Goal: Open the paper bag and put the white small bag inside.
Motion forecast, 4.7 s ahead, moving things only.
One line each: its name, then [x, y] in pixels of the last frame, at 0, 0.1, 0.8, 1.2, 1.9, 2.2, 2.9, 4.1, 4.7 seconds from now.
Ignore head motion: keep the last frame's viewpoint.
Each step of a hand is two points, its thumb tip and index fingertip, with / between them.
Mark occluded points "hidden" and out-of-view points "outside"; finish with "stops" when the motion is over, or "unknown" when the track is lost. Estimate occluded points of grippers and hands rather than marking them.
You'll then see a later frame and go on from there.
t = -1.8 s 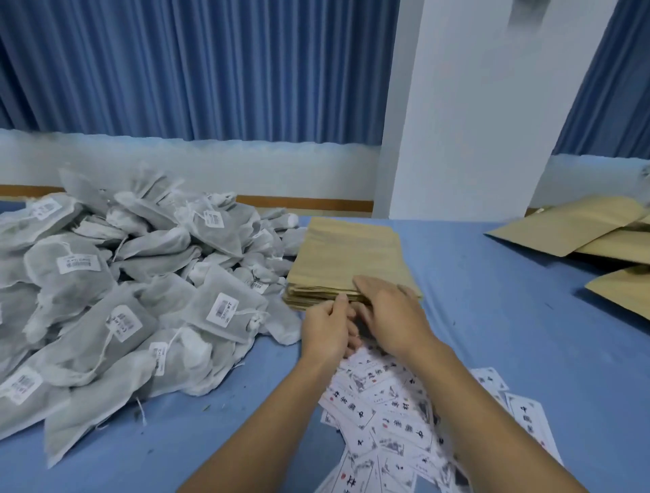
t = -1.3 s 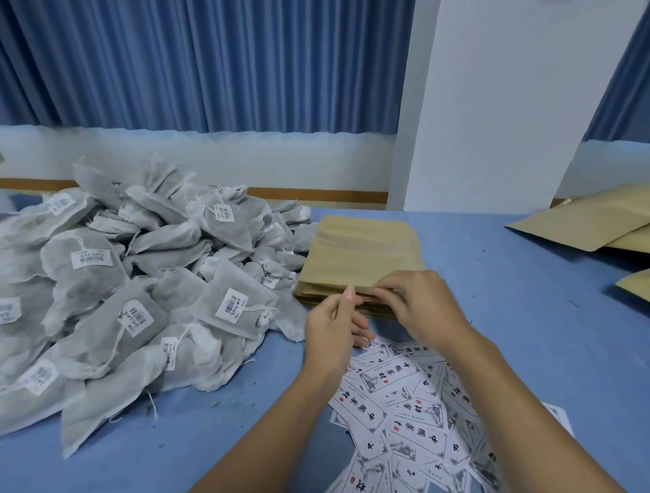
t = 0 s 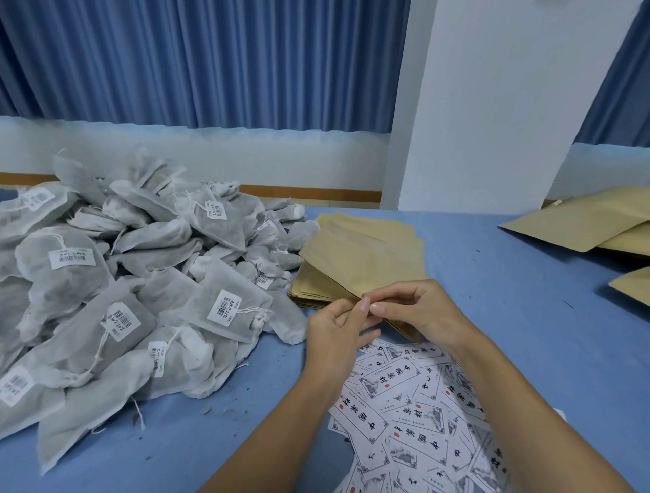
kraft paper bag: [364, 262] [363, 262] [354, 263] [357, 264] [362, 229] [366, 252] [357, 277] [344, 268] [354, 274]
left hand: [366, 299]/[374, 307] [366, 299]/[375, 306] [344, 301]/[355, 323] [365, 315]/[372, 338] [365, 265]/[360, 246] [405, 298]/[390, 269] [387, 385]/[359, 381] [360, 301]/[358, 277] [367, 326]/[368, 327]
right hand: [374, 307]/[367, 297] [374, 306]/[367, 296] [362, 293]/[370, 299] [386, 302]/[373, 288] [405, 262]/[376, 241] [421, 259]/[389, 228] [409, 273]/[370, 246] [395, 285]/[361, 269] [405, 279]/[370, 250]

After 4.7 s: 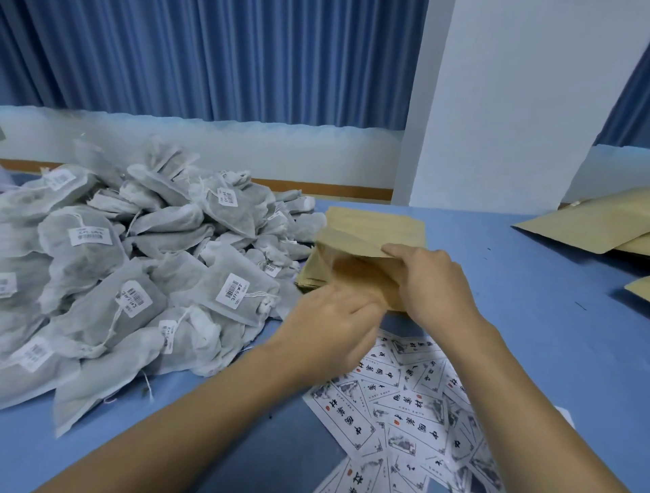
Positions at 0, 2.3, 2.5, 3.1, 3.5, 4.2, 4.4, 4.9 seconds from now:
kraft paper bag: [361, 264] [394, 268] [384, 263] [346, 261] [331, 263] [349, 254] [348, 255] [344, 248]
small white sachet: [235, 288] [460, 334] [446, 337] [377, 283] hidden hidden hidden hidden
small white sachet: [286, 300] [286, 300] [286, 300] [286, 300] [286, 300] [300, 309] [315, 294] [359, 290]
left hand: [372, 315]/[372, 317] [465, 343]/[471, 346] [434, 339]/[422, 334] [350, 296]/[363, 286] [365, 270]/[369, 278] [302, 329]/[296, 308] [302, 290]/[305, 288] [331, 298]/[348, 282]
right hand: [412, 271]/[378, 241] [441, 275]/[408, 268] [439, 274]/[404, 267] [396, 276]/[376, 279] [385, 268]/[345, 242] [398, 259]/[362, 236] [394, 260]/[362, 236] [388, 262]/[354, 244]

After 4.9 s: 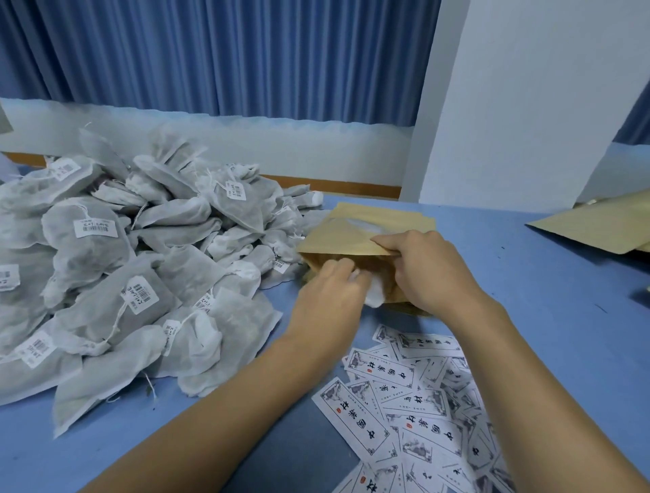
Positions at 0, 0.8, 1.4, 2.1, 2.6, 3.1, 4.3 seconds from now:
kraft paper bag: [355, 244] [357, 258] [357, 254] [346, 256] [365, 240] [354, 247] [356, 258]
small white sachet: [238, 333] [238, 333] [215, 335] [298, 306] hidden hidden hidden
left hand: [342, 296]/[360, 280] [352, 344]/[365, 319] [251, 348]/[275, 292] [335, 314]/[362, 299] [381, 247]/[378, 257] [382, 247]/[386, 253] [243, 349]/[271, 282]
right hand: [402, 260]/[366, 241] [401, 271]/[362, 254] [402, 266]/[380, 258] [391, 274]/[358, 266] [412, 255]/[370, 249] [400, 258]/[374, 249] [410, 268]/[384, 258]

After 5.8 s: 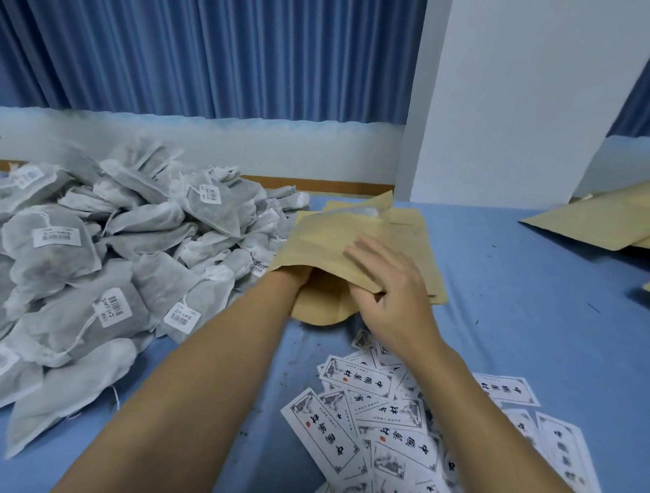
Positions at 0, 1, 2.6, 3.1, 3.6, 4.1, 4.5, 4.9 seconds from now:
kraft paper bag: [330, 254] [323, 259] [310, 249] [311, 251] [325, 277] [334, 285] [327, 286] [307, 294]
small white sachet: [198, 303] [225, 285] hidden [300, 253] hidden hidden hidden hidden
left hand: [320, 257]/[318, 245] [223, 302]/[219, 270] [337, 255]/[331, 253] [320, 343]/[319, 348] [290, 292]/[311, 293] [253, 298]/[315, 309] [298, 302]/[310, 323] [362, 347]/[363, 364]
right hand: [355, 284]/[346, 252] [384, 264]/[380, 257] [352, 272]/[352, 250] [374, 250]/[360, 222] [383, 318]/[390, 290] [408, 316]/[390, 321] [410, 318]/[407, 330] [371, 340]/[366, 345]

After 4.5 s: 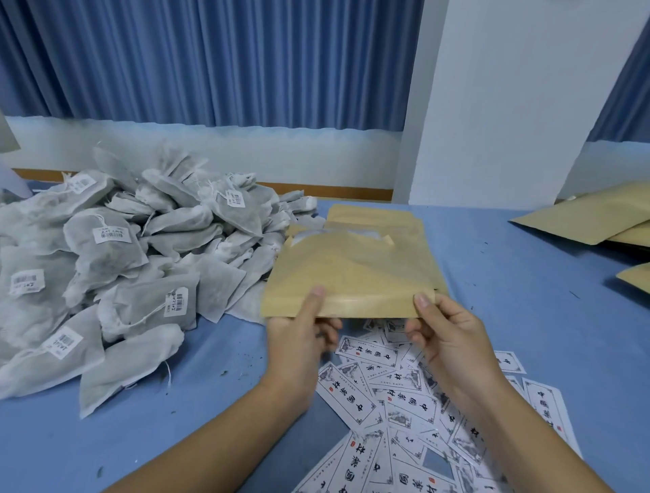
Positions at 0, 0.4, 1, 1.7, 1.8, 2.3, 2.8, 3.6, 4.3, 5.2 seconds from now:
kraft paper bag: [345, 272] [328, 280] [328, 283] [339, 283] [339, 284] [343, 285] [350, 282] [360, 284] [376, 285] [395, 286]
left hand: [321, 286]/[331, 304] [376, 322]/[376, 337] [371, 320]/[373, 332] [369, 314]/[375, 335] [370, 313]/[376, 335] [372, 319]/[370, 338] [369, 312]/[367, 311] [372, 315]/[369, 311] [365, 311]/[358, 302] [368, 314]/[370, 326]
right hand: [416, 298]/[414, 307] [384, 316]/[379, 321] [384, 319]/[378, 324] [378, 316]/[378, 328] [375, 317]/[375, 333] [381, 319]/[380, 332] [386, 313]/[383, 311] [378, 316]/[382, 315] [379, 314]/[380, 327] [375, 318]/[372, 326]

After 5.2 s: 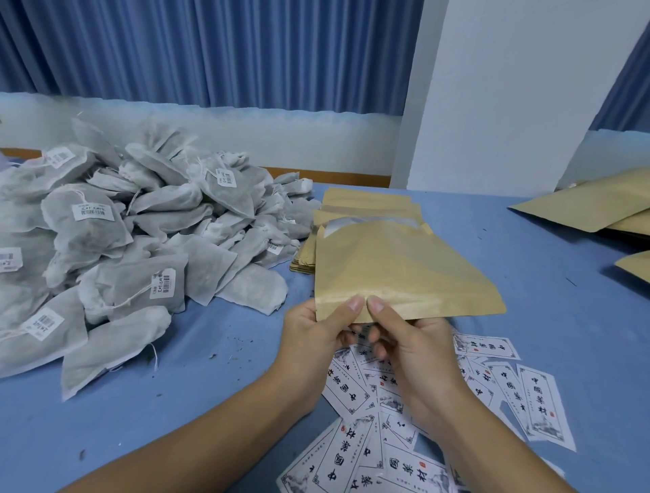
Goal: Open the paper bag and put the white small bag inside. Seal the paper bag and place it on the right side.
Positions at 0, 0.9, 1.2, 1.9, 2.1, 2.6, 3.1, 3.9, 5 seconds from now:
kraft paper bag: [391, 269] [406, 261] [477, 188] [490, 218] stops
kraft paper bag: [371, 208] [371, 208] [371, 208] [387, 238] [384, 239] [375, 241] [332, 253] [339, 258] [339, 254]
left hand: [362, 297]/[364, 310] [360, 276]/[367, 257] [420, 189]/[408, 179] [358, 282]/[357, 253] [355, 285]/[353, 264] [341, 290]/[355, 269] [318, 280]/[330, 293] [351, 303]/[343, 302] [331, 298]/[334, 330]
right hand: [369, 302]/[366, 310] [425, 297]/[430, 273] [502, 221]/[503, 221] [375, 276]/[381, 272] [369, 288]/[375, 274] [406, 291]/[387, 282] [365, 314]/[352, 302] [344, 313]/[336, 301] [353, 303]/[357, 318]

